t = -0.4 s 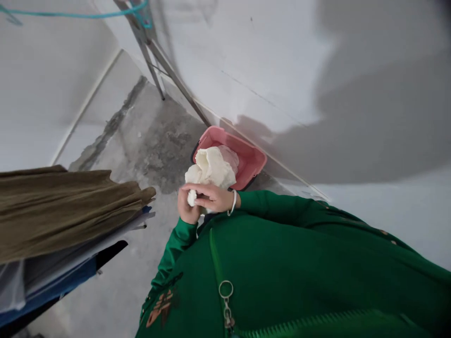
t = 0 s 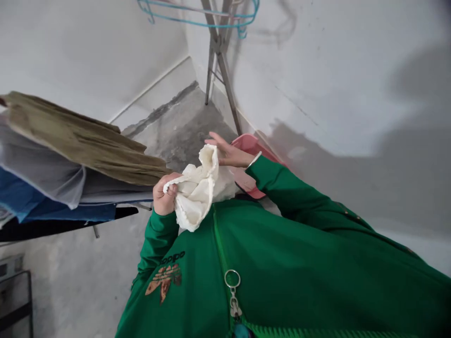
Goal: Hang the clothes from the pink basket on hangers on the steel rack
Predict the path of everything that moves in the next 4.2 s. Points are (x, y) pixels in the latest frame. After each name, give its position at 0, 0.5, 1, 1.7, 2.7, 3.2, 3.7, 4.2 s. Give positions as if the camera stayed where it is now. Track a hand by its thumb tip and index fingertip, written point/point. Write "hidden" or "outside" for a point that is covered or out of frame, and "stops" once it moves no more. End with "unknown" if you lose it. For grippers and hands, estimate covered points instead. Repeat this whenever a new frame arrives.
cream lace top: (196, 191) (101, 251) (49, 300) (97, 238) (127, 220) (109, 234) (113, 217) (115, 212)
pale pink hanger: (201, 5) (201, 5) (201, 5) (201, 5) (201, 5) (201, 5) outside (194, 160)
left hand: (174, 185)/(180, 179) (133, 208)/(136, 208) (148, 213)/(133, 189) (135, 178)/(127, 181) (160, 192)/(169, 192) (161, 194)/(167, 192) (162, 198)/(164, 187) (152, 188)/(151, 175)
right hand: (212, 166)/(205, 138) (171, 162)/(171, 161) (120, 200)/(125, 198) (171, 184)/(176, 186) (169, 90)/(168, 82) outside outside (200, 150)/(199, 148)

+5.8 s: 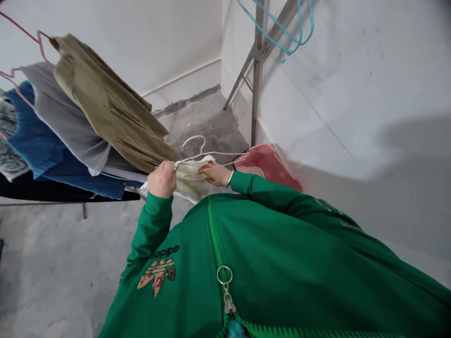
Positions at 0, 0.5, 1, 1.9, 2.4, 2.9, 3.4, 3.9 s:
cream lace top: (190, 181) (182, 181) (189, 181) (188, 175) (192, 176) (203, 169) (206, 170) (226, 169)
pale pink hanger: (203, 155) (169, 159) (174, 161) (172, 160) (182, 160) (200, 145) (205, 142) (200, 126)
left hand: (171, 170)/(173, 169) (147, 179)/(148, 177) (151, 176)/(152, 176) (153, 172)/(154, 166) (163, 170)/(164, 164) (165, 172)/(162, 170) (164, 164)/(164, 165) (173, 175)/(174, 172)
right hand: (205, 181)/(198, 174) (215, 172)/(212, 170) (217, 159)/(217, 160) (224, 162)/(217, 159) (216, 156)/(214, 156) (235, 144)/(231, 146) (241, 149)/(244, 153) (243, 148)/(241, 154)

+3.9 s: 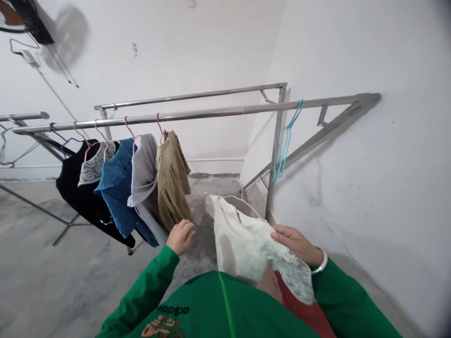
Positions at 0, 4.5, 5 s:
cream lace top: (248, 246) (213, 168) (213, 168)
plain white top: (268, 283) (301, 265) (241, 237)
right hand: (268, 232)/(264, 238) (360, 248)/(328, 252) (280, 227)/(280, 229)

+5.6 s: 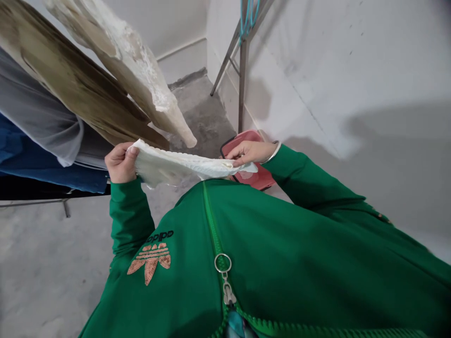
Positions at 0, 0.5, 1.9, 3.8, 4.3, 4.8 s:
plain white top: (183, 167) (187, 161) (225, 152) (177, 185) (176, 178) (169, 166)
light blue hanger: (247, 19) (247, 19) (247, 19) outside outside (237, 138)
left hand: (136, 147)/(136, 146) (135, 153)/(139, 152) (180, 162)/(181, 156) (174, 168)/(172, 178) (164, 163)/(174, 168) (154, 145)/(163, 148)
right hand: (232, 167)/(225, 166) (231, 135)/(230, 143) (230, 130)/(231, 136) outside (250, 66)/(251, 68) (254, 134)/(247, 137)

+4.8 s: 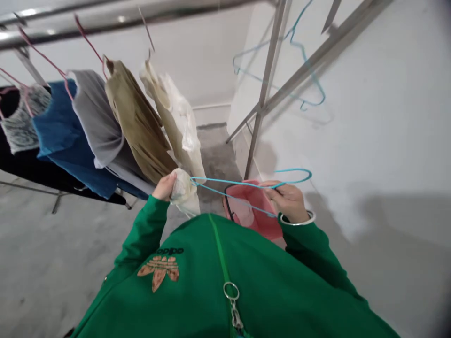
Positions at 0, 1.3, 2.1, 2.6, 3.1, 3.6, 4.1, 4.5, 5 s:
plain white top: (184, 192) (192, 200) (189, 200) (195, 185) (196, 183) (209, 179) (202, 174) (201, 177) (242, 209)
light blue hanger: (250, 188) (211, 178) (184, 178) (180, 165) (193, 164) (202, 151) (190, 143) (186, 152) (216, 167)
left hand: (179, 172)/(183, 175) (188, 184)/(187, 185) (168, 185)/(163, 189) (165, 176)/(162, 180) (176, 172)/(174, 175) (171, 179)/(170, 176) (169, 163)/(168, 164) (166, 167)/(165, 166) (187, 180)/(189, 175)
right hand: (264, 188)/(257, 188) (203, 208)/(196, 203) (222, 196)/(221, 196) (234, 185)/(234, 166) (228, 168)/(224, 169) (244, 160)/(241, 163) (245, 166)/(245, 160) (250, 165)/(246, 160) (266, 193)/(264, 201)

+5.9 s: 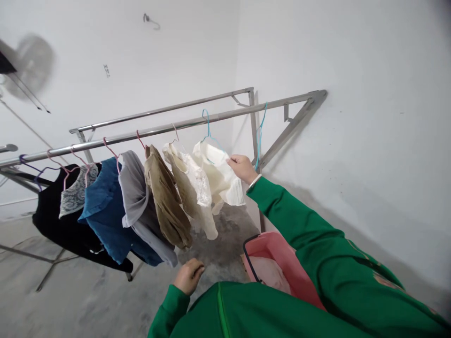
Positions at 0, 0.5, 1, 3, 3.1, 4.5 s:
white garment with blue trim: (269, 274) (269, 274) (269, 274) (259, 261) (247, 258) (239, 266)
light blue hanger: (260, 136) (260, 136) (260, 136) (260, 136) (260, 136) (258, 227)
left hand: (202, 266)/(204, 270) (211, 271)/(212, 274) (238, 303)/(236, 307) (235, 236)/(234, 236) (220, 230)/(223, 229) (238, 249)/(243, 251)

